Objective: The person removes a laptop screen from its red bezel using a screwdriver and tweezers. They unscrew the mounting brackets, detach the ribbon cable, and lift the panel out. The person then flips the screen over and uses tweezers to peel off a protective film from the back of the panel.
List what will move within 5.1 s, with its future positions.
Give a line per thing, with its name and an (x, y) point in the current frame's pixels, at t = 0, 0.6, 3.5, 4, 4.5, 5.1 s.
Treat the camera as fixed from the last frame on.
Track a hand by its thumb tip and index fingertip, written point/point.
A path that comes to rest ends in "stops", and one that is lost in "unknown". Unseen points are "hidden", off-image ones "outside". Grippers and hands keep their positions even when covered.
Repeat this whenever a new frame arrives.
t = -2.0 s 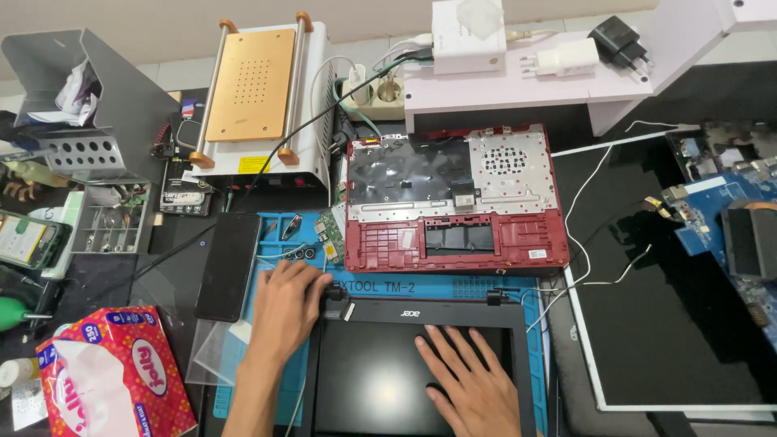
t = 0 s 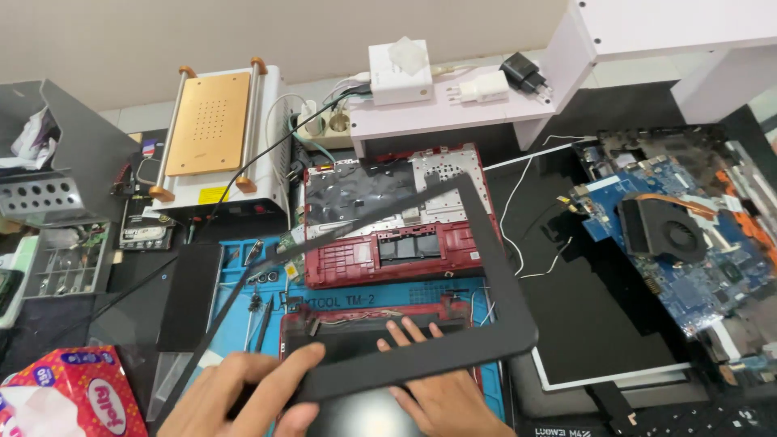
black Acer screen bezel: (358, 303) (394, 220) (379, 213) stops
laptop screen in red lid: (379, 386) (379, 386) (335, 297) (319, 368) (374, 370) (368, 358)
left hand: (330, 385)/(323, 338) (404, 278)/(396, 259) unknown
right hand: (394, 392)/(386, 345) (404, 370)/(399, 329) (412, 307)/(409, 296) (505, 365)/(454, 344) (459, 375)/(467, 332) (448, 355)/(467, 310)

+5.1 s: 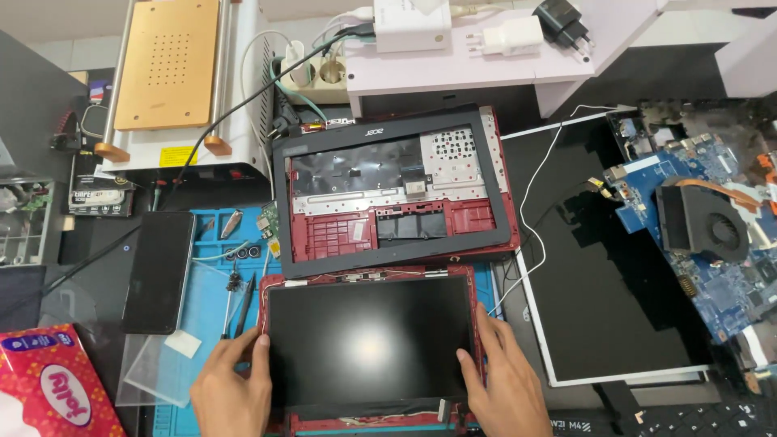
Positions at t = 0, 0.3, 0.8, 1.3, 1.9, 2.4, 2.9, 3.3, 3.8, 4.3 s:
laptop screen in red lid: (369, 348) (369, 350) (363, 341) (366, 343) (363, 340) (360, 347) (376, 312) (380, 244) (384, 251) (381, 255)
left hand: (264, 336)/(256, 328) (258, 335)/(251, 326) (252, 326)/(246, 320) (258, 327)/(248, 318) (271, 334)/(249, 331) (259, 348)/(249, 338) (256, 304)/(248, 293) (270, 239)/(258, 232) (271, 241)/(262, 234) (218, 297)/(213, 288)
right hand: (460, 350)/(481, 300) (452, 350)/(473, 300) (448, 334)/(464, 291) (440, 335)/(468, 287) (446, 334)/(469, 281) (451, 330)/(470, 284) (481, 282)/(496, 237) (483, 227)/(499, 178) (413, 302)/(415, 244) (390, 337)/(373, 293)

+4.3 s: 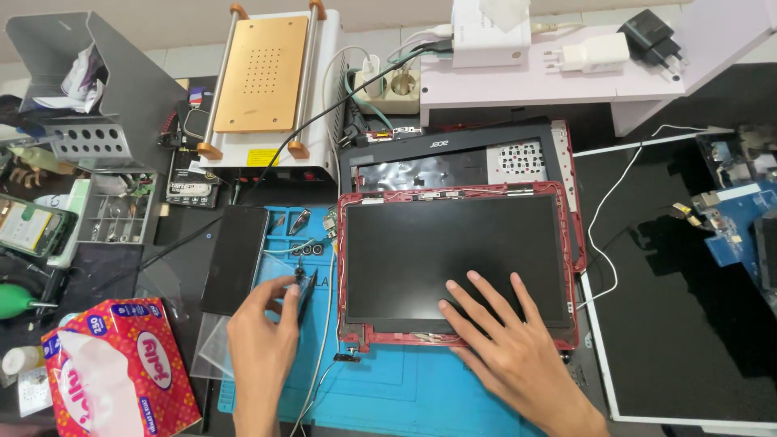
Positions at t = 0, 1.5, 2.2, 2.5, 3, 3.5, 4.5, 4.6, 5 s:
laptop screen in red lid: (453, 265) (447, 262) (432, 264) (433, 262) (435, 261) (445, 261) (443, 260) (441, 261) (431, 260)
black-handled screwdriver: (297, 286) (310, 316) (294, 293) (293, 296) (476, 351) (524, 367) (526, 369) (538, 370) (542, 346)
left hand: (294, 288)/(289, 279) (335, 317)/(335, 331) (315, 305)/(319, 314) (311, 309)/(308, 309) (411, 374)/(438, 327) (457, 393)/(479, 353) (505, 402)/(495, 403) (520, 398)/(514, 395) (567, 419)/(536, 403)
right hand: (455, 349)/(444, 303) (472, 352)/(449, 325) (566, 366)/(527, 338) (540, 347)/(516, 328) (544, 345)/(517, 321) (547, 346)/(520, 319) (546, 345)/(520, 321) (544, 345)/(519, 320) (534, 346)/(515, 326)

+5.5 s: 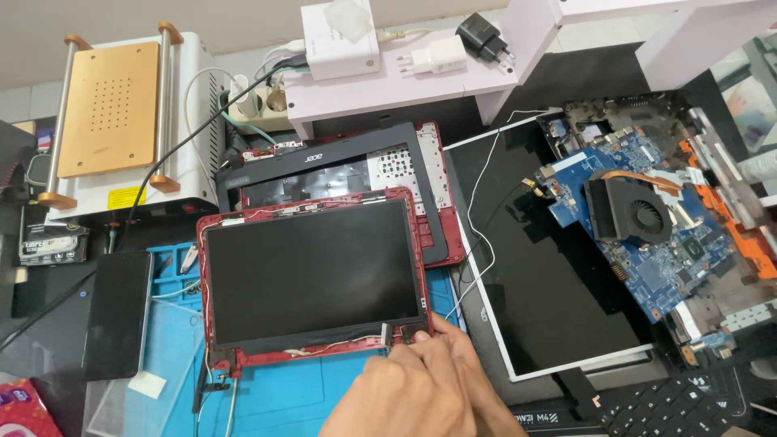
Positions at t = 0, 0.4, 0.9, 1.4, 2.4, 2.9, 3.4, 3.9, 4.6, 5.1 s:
black-handled screwdriver: hidden hidden hidden (382, 347) (350, 356) (351, 356) (345, 339) (356, 355) (380, 343) hidden
left hand: (429, 370)/(413, 337) (422, 375)/(400, 346) (410, 375)/(395, 357) (356, 379)/(343, 370) (311, 375)/(309, 357) (318, 374)/(317, 357) (315, 361)/(308, 345) (324, 375)/(324, 351) (347, 385)/(353, 358) (409, 405)/(394, 391)
right hand: (422, 332)/(409, 331) (424, 342)/(405, 321) (425, 339)/(405, 320) (423, 333)/(406, 317) (420, 339)/(421, 323) (420, 336)/(416, 329) (415, 345)/(421, 296) (416, 343)/(418, 304) stops

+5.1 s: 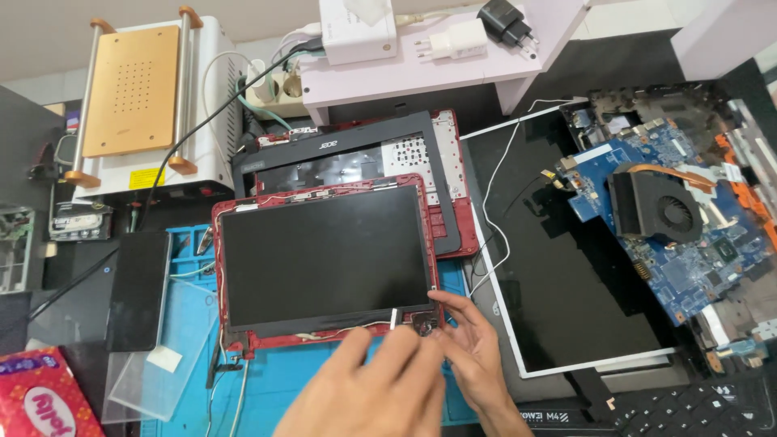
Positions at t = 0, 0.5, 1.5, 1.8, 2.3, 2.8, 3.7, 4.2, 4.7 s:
left hand: (417, 395)/(402, 380) (456, 371)/(438, 356) (440, 371)/(420, 356) (419, 370)/(405, 353) (333, 360)/(323, 337) (320, 358)/(318, 337) (326, 363)/(324, 348) (333, 363)/(330, 345) (324, 363)/(317, 351)
right hand: (431, 334)/(431, 294) (439, 330)/(426, 299) (434, 330)/(429, 298) (438, 338)/(431, 297) (429, 334)/(430, 306) (431, 328)/(424, 318) (439, 326)/(426, 318) (429, 336)/(415, 323) (431, 329)/(426, 292)

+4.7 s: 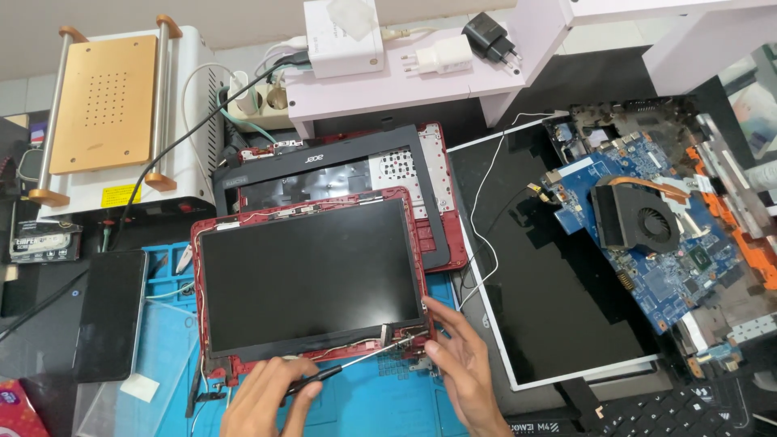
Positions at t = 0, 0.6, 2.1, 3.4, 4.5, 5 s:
laptop screen in red lid: (310, 276) (303, 279) (308, 284) (319, 308) (352, 288) (387, 286)
black-handled screwdriver: (346, 364) (319, 337) (314, 347) (399, 147) (170, 330) (215, 315)
left hand: (317, 384)/(309, 372) (295, 369)/(291, 361) (319, 381)/(319, 370) (372, 180)/(363, 173) (231, 351)/(217, 370) (265, 330)/(253, 357)
right hand: (426, 345)/(419, 307) (417, 346)/(420, 315) (367, 372)/(373, 336) (413, 340)/(413, 311) (425, 371)/(412, 338) (341, 373)/(344, 332)

